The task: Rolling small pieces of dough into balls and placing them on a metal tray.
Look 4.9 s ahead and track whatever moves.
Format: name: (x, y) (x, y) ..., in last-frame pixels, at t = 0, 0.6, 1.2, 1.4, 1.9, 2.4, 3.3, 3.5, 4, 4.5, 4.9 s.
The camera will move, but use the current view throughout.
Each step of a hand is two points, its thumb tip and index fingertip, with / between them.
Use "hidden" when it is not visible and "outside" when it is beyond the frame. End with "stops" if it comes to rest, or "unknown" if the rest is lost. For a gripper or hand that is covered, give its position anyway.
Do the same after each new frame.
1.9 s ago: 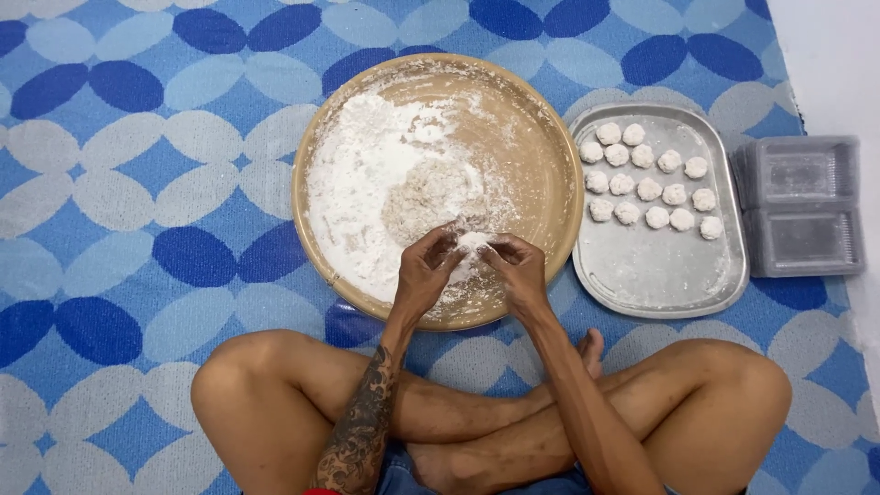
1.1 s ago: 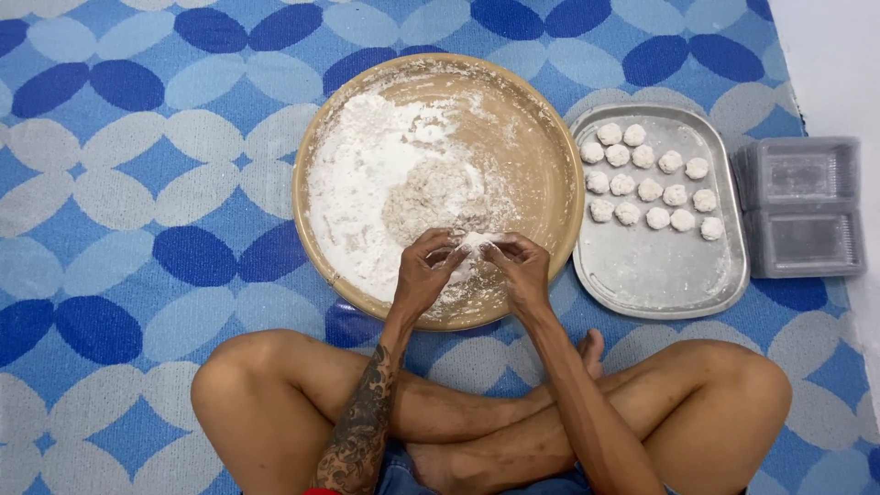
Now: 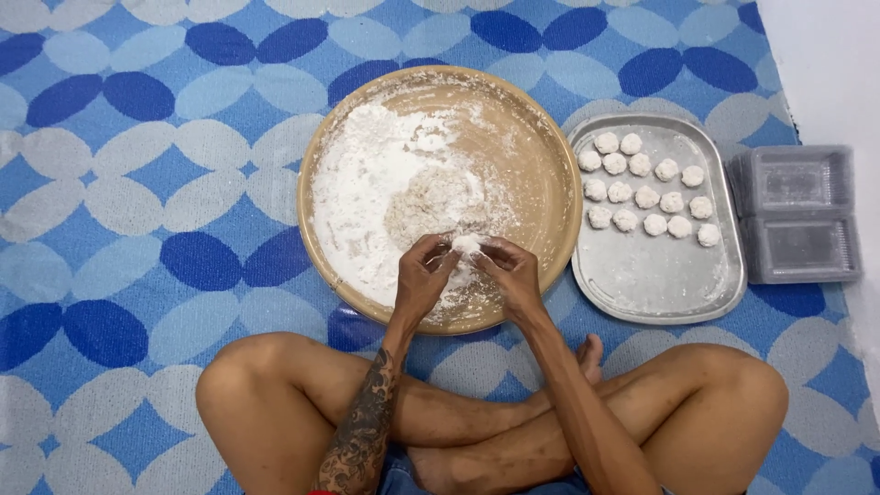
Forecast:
flour-coated dough ball: (466, 245) (469, 243) (469, 246) (467, 252) (532, 209) (655, 141) (680, 138) (658, 147) stops
left hand: (462, 254)/(458, 241) (467, 254)/(459, 245) (465, 253)/(460, 244) (466, 257)/(463, 249) (528, 220)/(518, 205) (639, 147)/(646, 123) (627, 162)/(634, 128) (623, 154)/(624, 142) (541, 178)/(538, 172) (463, 239)/(450, 227) (464, 253)/(455, 245)
right hand: (470, 257)/(479, 241) (473, 255)/(483, 238) (470, 259)/(479, 244) (471, 265)/(480, 244) (540, 214)/(547, 199) (665, 145)/(674, 139) (695, 138)/(694, 127) (680, 126)/(680, 118) (569, 156)/(560, 149) (501, 225)/(486, 212) (516, 232)/(485, 226)

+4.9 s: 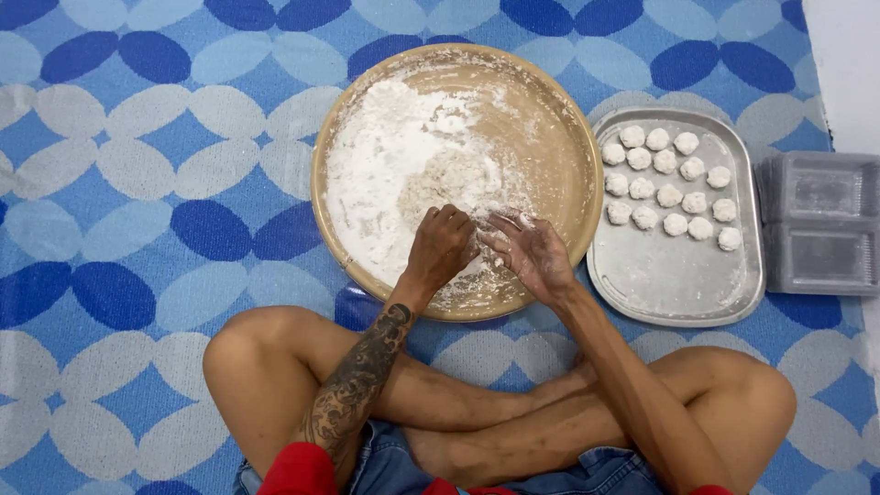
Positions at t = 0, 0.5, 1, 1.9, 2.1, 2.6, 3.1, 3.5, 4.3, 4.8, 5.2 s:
flour-coated dough piece: hidden hidden hidden (471, 146) (476, 136) (494, 119) (502, 136) (466, 245) (448, 256) (428, 265) (437, 270)
left hand: (477, 241)/(469, 233) (428, 207)/(428, 207) (456, 218)/(424, 173) (475, 216)/(450, 180) (475, 218)/(453, 183) (475, 222)/(455, 182) (472, 219)/(447, 179) (407, 195)/(372, 160) (405, 257)/(378, 214) (402, 255)/(377, 216) (407, 254)/(383, 218)
right hand: (534, 223)/(502, 215) (509, 227)/(504, 216) (467, 168)/(441, 152) (474, 162)/(468, 148) (485, 151)/(482, 133) (504, 114)/(504, 111) (504, 154)/(508, 134) (466, 272)/(464, 249) (441, 265)/(445, 248) (428, 271)/(423, 264) (435, 276)/(438, 264)

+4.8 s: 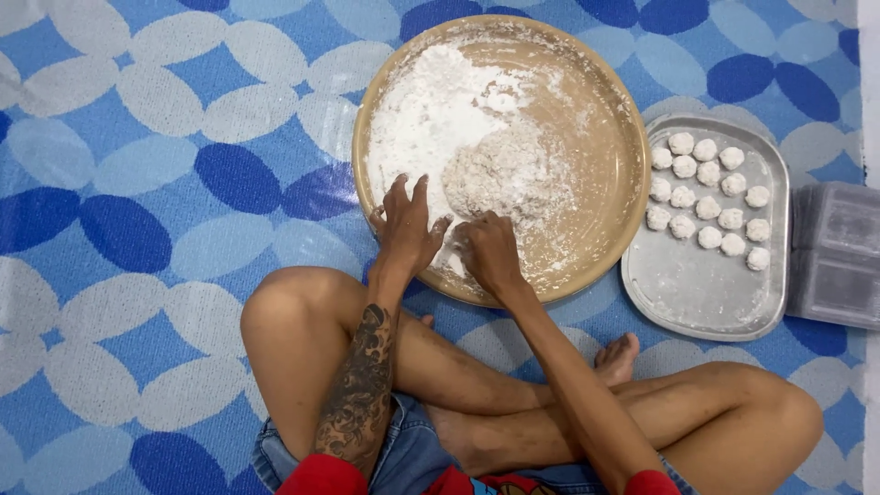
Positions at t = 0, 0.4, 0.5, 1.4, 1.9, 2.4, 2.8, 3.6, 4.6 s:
flour-coated dough piece: (461, 241) (470, 247) (470, 245) (462, 240) (473, 234) (509, 234) (527, 225) (543, 216) (534, 230)
left hand: (445, 226)/(423, 182) (448, 226)/(428, 186) (449, 227)/(429, 187) (442, 228)/(441, 208) (454, 215)/(455, 206) (496, 233)/(502, 223) (511, 232)/(514, 220) (525, 224)/(531, 209) (518, 239)/(525, 230)
right hand: (460, 247)/(456, 239) (467, 253)/(472, 241) (466, 251)/(469, 237) (461, 258)/(463, 247) (477, 253)/(480, 247) (513, 245)/(530, 225) (533, 231)/(542, 222) (547, 231)/(556, 214) (529, 241)/(552, 209)

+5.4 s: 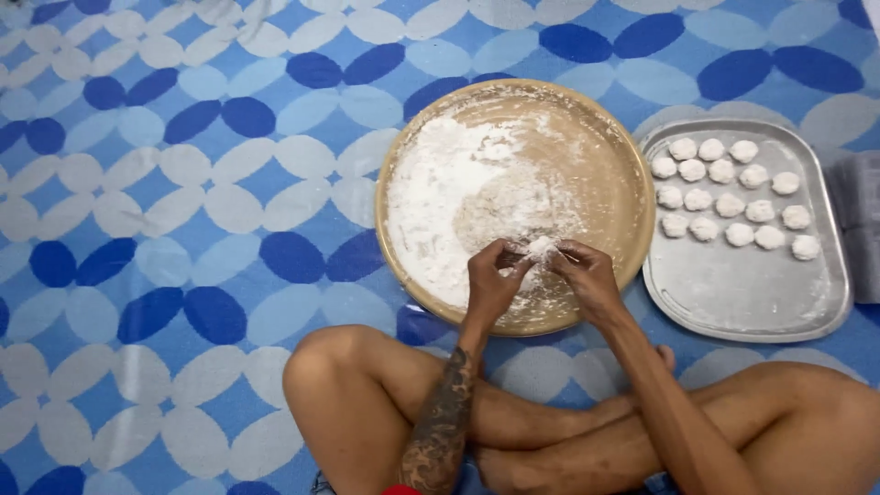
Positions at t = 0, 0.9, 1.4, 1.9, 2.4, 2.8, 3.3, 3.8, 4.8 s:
left hand: (534, 261)/(522, 250) (536, 260)/(527, 244) (538, 259)/(529, 245) (533, 258)/(526, 248) (533, 258)/(530, 243) (530, 255)/(526, 232) (535, 259)/(531, 248) (531, 256)/(529, 248) (533, 251)/(522, 240)

